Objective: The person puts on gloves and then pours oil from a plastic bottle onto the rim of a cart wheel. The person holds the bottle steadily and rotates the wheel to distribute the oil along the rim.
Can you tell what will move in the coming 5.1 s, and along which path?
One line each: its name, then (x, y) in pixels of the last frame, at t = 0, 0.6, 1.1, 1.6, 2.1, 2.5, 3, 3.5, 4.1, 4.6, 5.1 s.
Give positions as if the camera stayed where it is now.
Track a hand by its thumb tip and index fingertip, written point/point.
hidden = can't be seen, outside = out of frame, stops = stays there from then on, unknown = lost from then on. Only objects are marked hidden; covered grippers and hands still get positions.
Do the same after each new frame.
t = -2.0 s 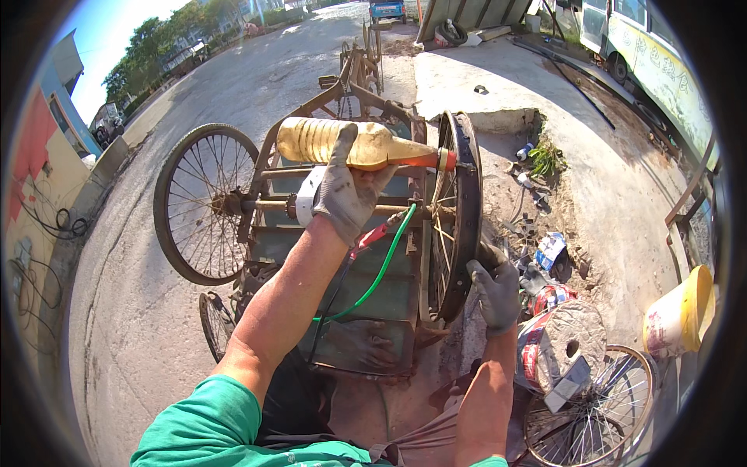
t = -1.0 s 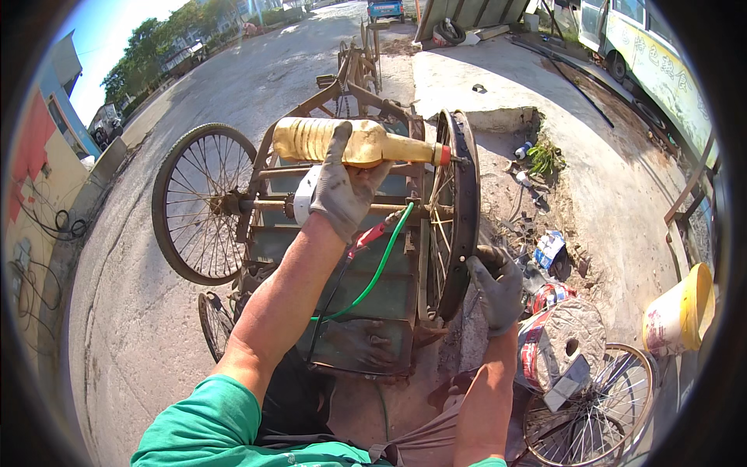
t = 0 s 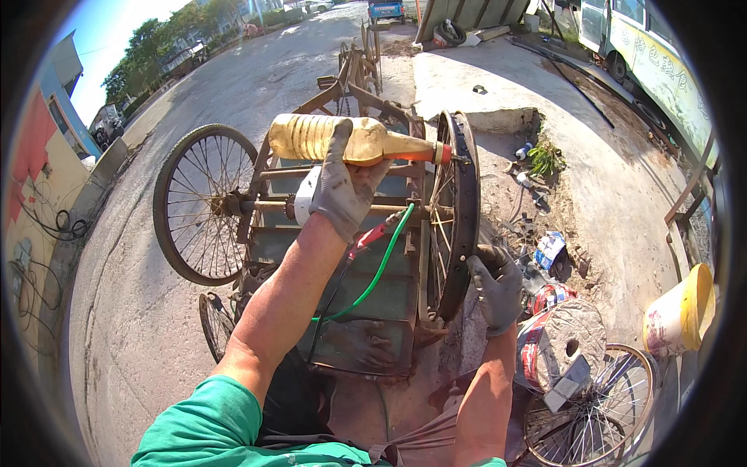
right hand: (471, 260)/(473, 251) (472, 251)/(473, 242) (470, 255)/(473, 227) (469, 257)/(475, 228) (472, 263)/(480, 234) (467, 282)/(470, 273) (469, 266)/(468, 256) (470, 263)/(468, 254) (470, 261)/(468, 252) (470, 259)/(469, 251) (465, 260)/(473, 233)

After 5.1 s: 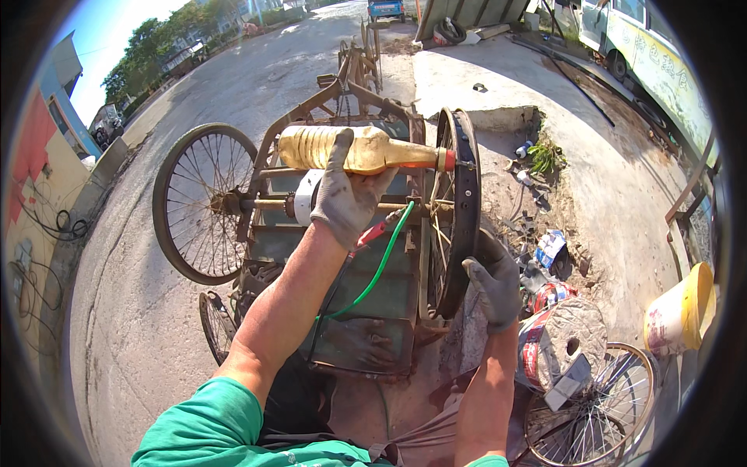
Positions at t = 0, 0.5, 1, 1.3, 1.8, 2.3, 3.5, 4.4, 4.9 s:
right hand: (466, 259)/(473, 231) (467, 264)/(478, 226) (466, 260)/(477, 223) (467, 259)/(477, 223) (469, 259)/(481, 221) (471, 256)/(484, 223) (473, 250)/(473, 238) (466, 265)/(480, 252) (473, 259)/(476, 252)

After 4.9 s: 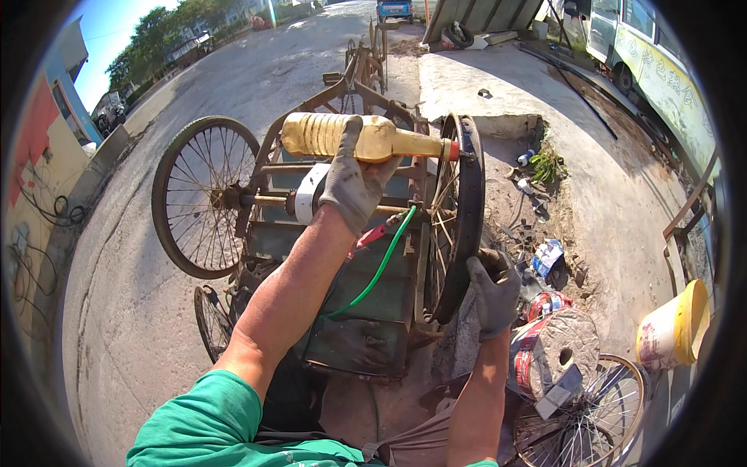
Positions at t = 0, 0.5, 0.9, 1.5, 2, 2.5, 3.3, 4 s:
right hand: (472, 265)/(476, 258) (470, 267)/(477, 253) (470, 264)/(476, 252) (472, 262)/(476, 249) (473, 254)/(478, 240) (472, 255)/(478, 240) (473, 255)/(478, 241) (461, 291)/(464, 283)

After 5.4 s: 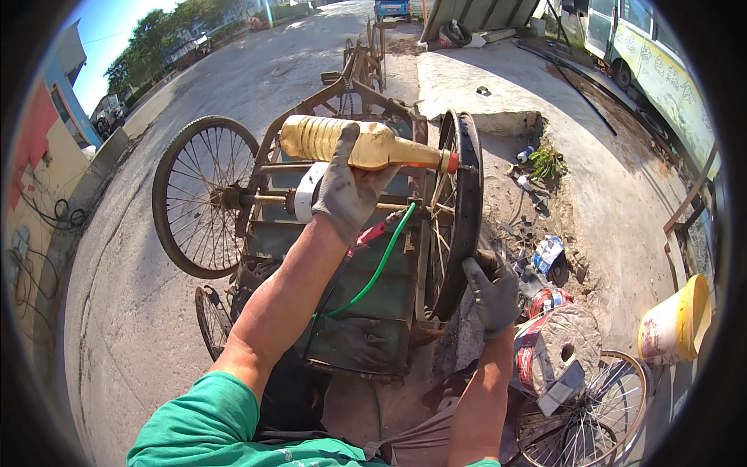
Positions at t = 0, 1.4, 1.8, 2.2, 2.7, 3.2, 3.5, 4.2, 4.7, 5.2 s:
yellowish plastic oil bottle with red cap: (363, 145) (363, 147) (364, 153) (364, 152) (361, 149) (359, 143) (360, 141) (362, 126) (367, 117) (367, 118)
left hand: (351, 128)/(370, 129) (352, 132)/(369, 132) (350, 136)/(368, 136) (350, 136)/(368, 137) (350, 133)/(368, 135) (350, 126)/(367, 127) (349, 125)/(368, 126) (353, 107)/(368, 112) (357, 97)/(374, 101) (356, 100)/(374, 103)
right hand: (466, 267)/(468, 255) (465, 266)/(474, 254) (461, 288)/(463, 283) (462, 277)/(465, 268) (467, 277)/(466, 266) (466, 279)/(468, 262) (465, 283)/(469, 263) (468, 269)/(473, 251) stops

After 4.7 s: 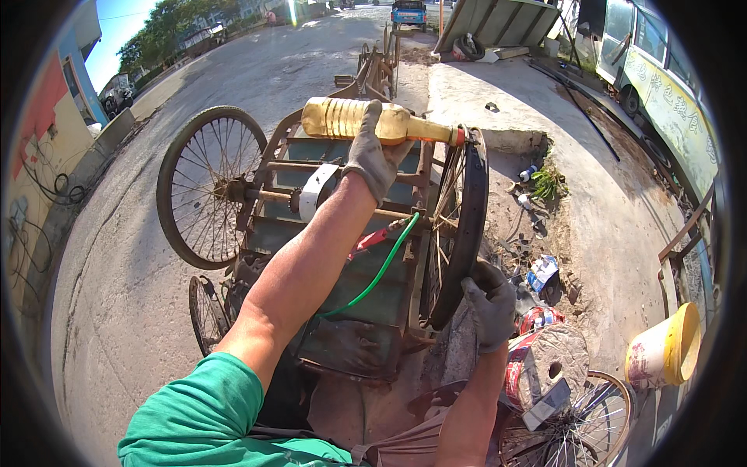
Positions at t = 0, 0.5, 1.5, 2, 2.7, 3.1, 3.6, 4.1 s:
right hand: (466, 282)/(471, 266) (467, 281)/(471, 265) (469, 271)/(472, 257) (469, 271)/(472, 258) (468, 273)/(473, 257) (468, 273)/(474, 257) (454, 297)/(466, 285) (456, 293)/(463, 285)

